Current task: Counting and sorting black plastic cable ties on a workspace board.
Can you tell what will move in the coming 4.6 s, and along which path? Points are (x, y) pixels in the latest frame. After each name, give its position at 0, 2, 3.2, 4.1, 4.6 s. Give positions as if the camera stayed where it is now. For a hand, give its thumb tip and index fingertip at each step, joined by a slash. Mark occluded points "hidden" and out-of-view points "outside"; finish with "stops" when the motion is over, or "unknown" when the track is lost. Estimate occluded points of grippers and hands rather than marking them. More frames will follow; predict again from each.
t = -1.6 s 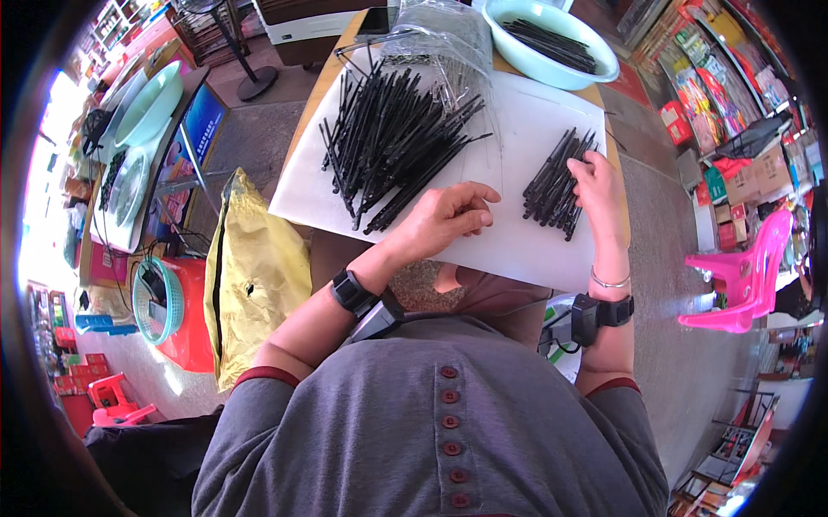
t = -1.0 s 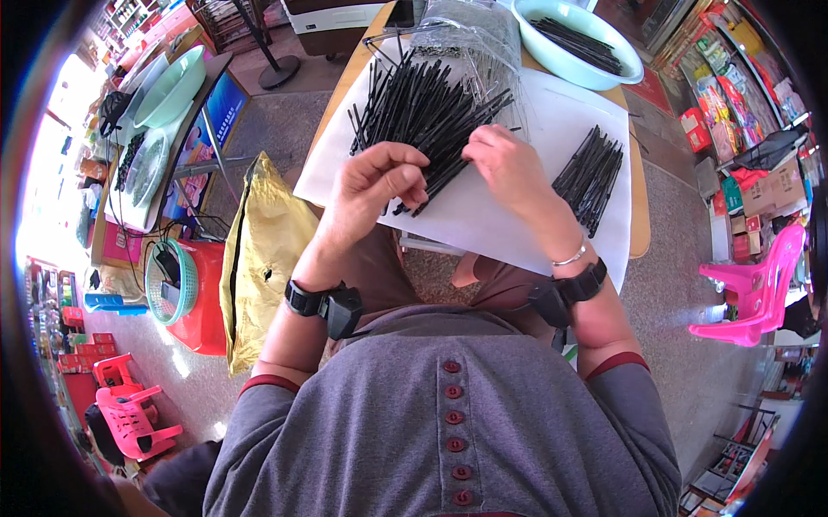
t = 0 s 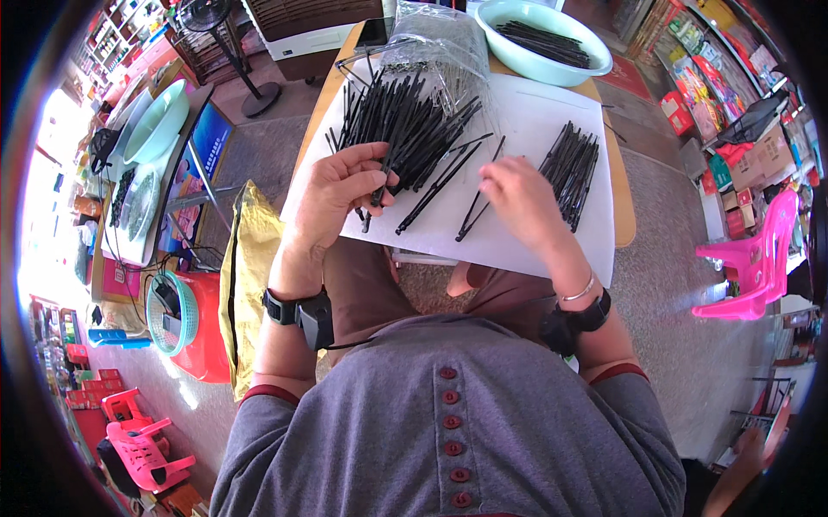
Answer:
black hinged rib: (386, 174) (461, 134) (467, 139) (502, 166) (503, 171)
thin silver wire: hidden (511, 116) (542, 116) (536, 163) (531, 170)
left hand: (379, 172)/(386, 148) (461, 185)/(458, 176) (461, 181)/(459, 173) (484, 204)/(489, 184) (484, 207)/(488, 190)
right hand: (488, 184)/(487, 172) (524, 118)/(516, 119) (537, 117)/(531, 114) (537, 163)/(530, 150) (531, 162)/(526, 152)

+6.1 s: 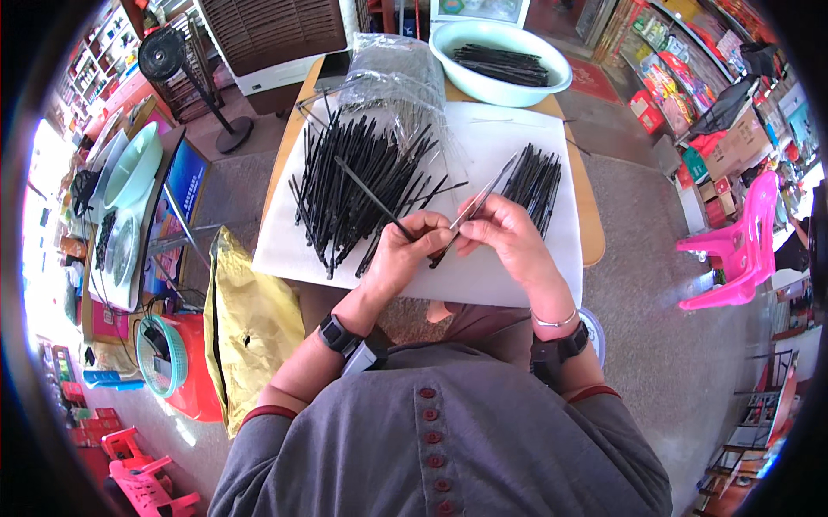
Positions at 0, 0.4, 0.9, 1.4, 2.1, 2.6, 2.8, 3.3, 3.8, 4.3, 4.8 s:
black hinged rib: (420, 230) (434, 233) (424, 237) (447, 216) (526, 192) hidden hidden hidden hidden hidden hidden
black hinged rib: hidden hidden hidden hidden (416, 206) (434, 230) (433, 212) (446, 181) (441, 181) (437, 173) (444, 176)
thin silver wire: (476, 204) (480, 196) (485, 194) (462, 195) hidden hidden hidden hidden hidden hidden hidden
thin silver wire: hidden hidden hidden hidden hidden hidden hidden hidden hidden (483, 173) (481, 195)
left hand: (448, 233)/(452, 232) (456, 238)/(460, 225) (455, 237)/(460, 221) (458, 239)/(458, 222) (395, 245)/(394, 228) (399, 262)/(399, 246) (405, 258)/(402, 249) (440, 220)/(443, 220) (438, 225)/(441, 222) (435, 221)/(439, 213) (439, 228)/(443, 217)
right hand: (467, 223)/(463, 214) (474, 212)/(465, 209) (473, 210)/(466, 206) (461, 193)/(456, 194) (529, 180)/(545, 169) (467, 223)/(462, 214) (448, 247)/(451, 244) (477, 166)/(473, 169) (493, 154)/(493, 156) (500, 179)/(504, 180) (499, 209)/(489, 205)

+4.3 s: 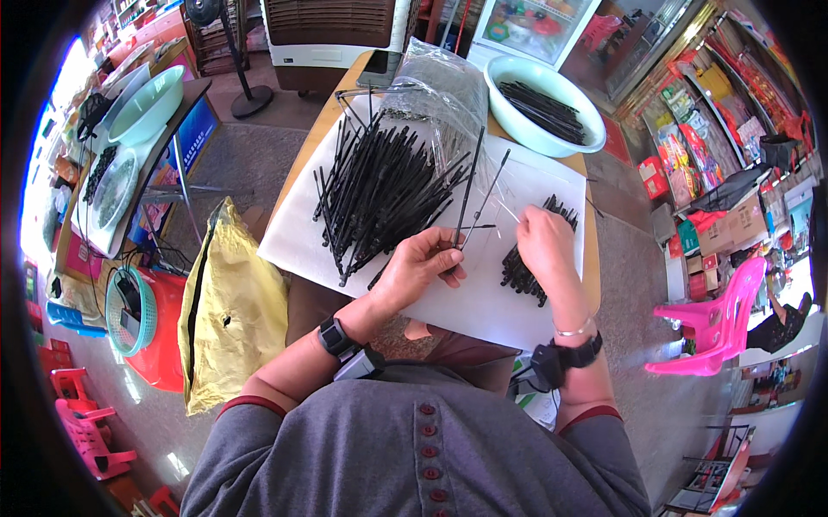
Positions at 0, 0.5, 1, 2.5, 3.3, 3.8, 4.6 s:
black hinged rib: (472, 204) (477, 209) (478, 211) (490, 224) (495, 239) (473, 244) (469, 246)
thin silver wire: (510, 213) (505, 235) (521, 246) (518, 246) (500, 244) stops
left hand: (460, 251)/(463, 243) (461, 258)/(466, 248) (461, 260)/(467, 251) (461, 267)/(469, 249) (462, 282)/(475, 259) (464, 270)/(463, 264) (465, 265)/(465, 266)
right hand: (525, 223)/(528, 225) (519, 252)/(510, 246) (534, 252)/(522, 251) (532, 234)/(525, 231) (505, 235)/(498, 232) (501, 242)/(496, 226) (496, 249)/(491, 243)

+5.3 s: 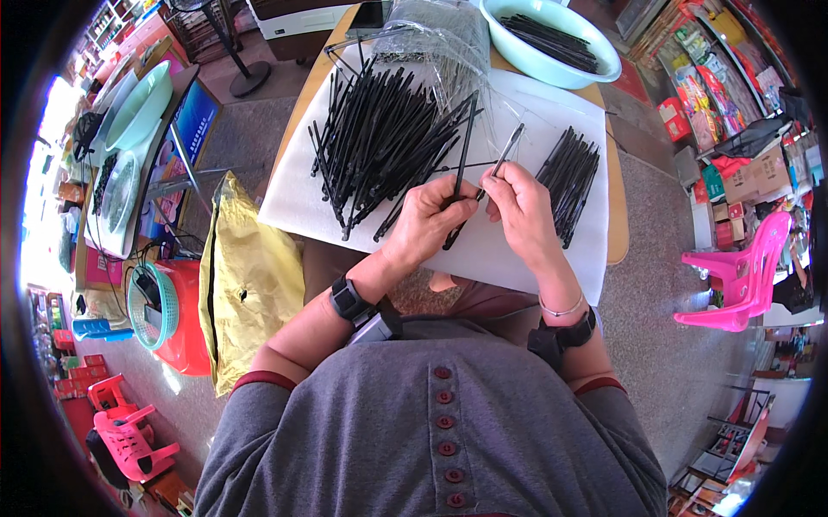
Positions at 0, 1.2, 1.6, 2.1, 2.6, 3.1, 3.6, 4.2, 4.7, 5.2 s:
black hinged rib: hidden hidden hidden (459, 203) (454, 225) (428, 233) (415, 171) (439, 131) (484, 125) (478, 129)
thin silver wire: hidden hidden hidden hidden hidden hidden hidden (513, 148) (514, 173) (565, 190)
left hand: (470, 205)/(475, 202) (431, 212)/(435, 194) (409, 196)/(411, 184) (414, 205)/(415, 185) (390, 180)/(398, 152) (405, 251)/(412, 236) (411, 228)/(420, 213) (439, 181)/(440, 168) (477, 187)/(479, 175) (470, 189)/(474, 180)
right hand: (488, 180)/(487, 185) (499, 163)/(498, 150) (473, 158)/(471, 154) (498, 171)/(500, 171) (491, 191)/(490, 186) (523, 160)/(524, 141) (503, 166)/(516, 174) (497, 178)/(506, 183) (522, 188)/(517, 180) (593, 180)/(582, 171)

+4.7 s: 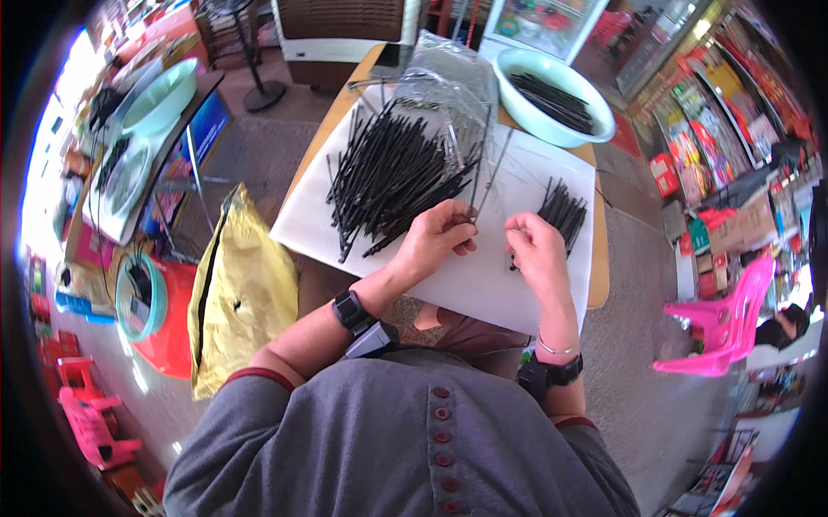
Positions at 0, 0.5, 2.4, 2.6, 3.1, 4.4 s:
black hinged rib: (483, 174) (473, 180) (495, 212) (494, 212) (497, 211) (465, 230)
thin silver wire: (506, 220) (550, 235) (507, 219) (506, 220) (509, 217) (509, 201)
left hand: (472, 230)/(474, 220) (466, 231)/(470, 223) (468, 250)/(481, 229) (469, 252)/(482, 230) (471, 250)/(481, 235) (471, 239)/(477, 219)
right hand: (511, 234)/(508, 226) (575, 227)/(566, 220) (510, 215)/(506, 213) (509, 217)/(506, 214) (508, 215)/(502, 212) (493, 218)/(489, 214)

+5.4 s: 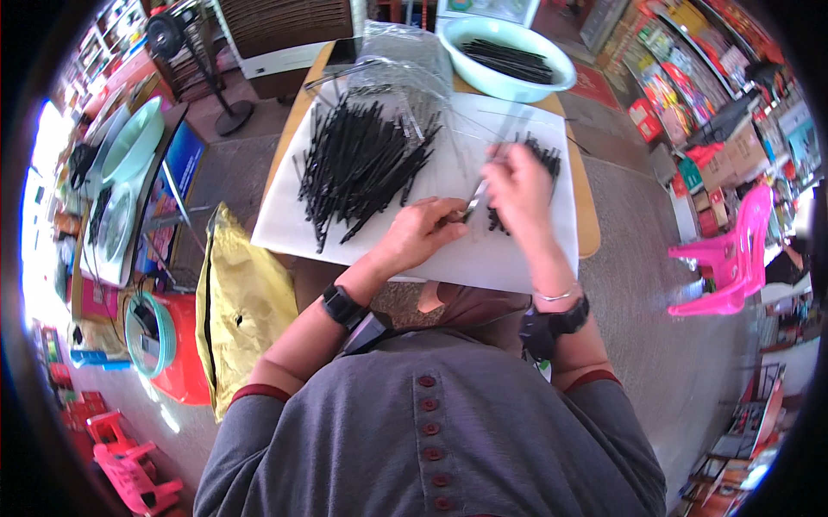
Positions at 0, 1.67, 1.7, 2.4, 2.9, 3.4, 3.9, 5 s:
black hinged rib: (489, 174) (491, 147) stops
black hinged rib: hidden (371, 152) (382, 153) (434, 167) (442, 177) (447, 180) (451, 185) (446, 195)
thin silver wire: hidden hidden hidden (478, 195) (512, 175) (466, 193) (467, 200) (470, 203)
left hand: (462, 228)/(462, 209) (364, 182)/(376, 179) (369, 182)/(382, 178) (429, 212)/(437, 200) (429, 226)/(440, 209) (429, 229)/(437, 205) (433, 234)/(443, 211) (443, 229)/(441, 224)
right hand: (490, 165)/(491, 154) (476, 185)/(479, 182) (474, 192)/(478, 189) (485, 223)/(484, 210) (492, 190)/(489, 186) (467, 192)/(460, 190) (462, 196)/(454, 193) (465, 197)/(457, 198)

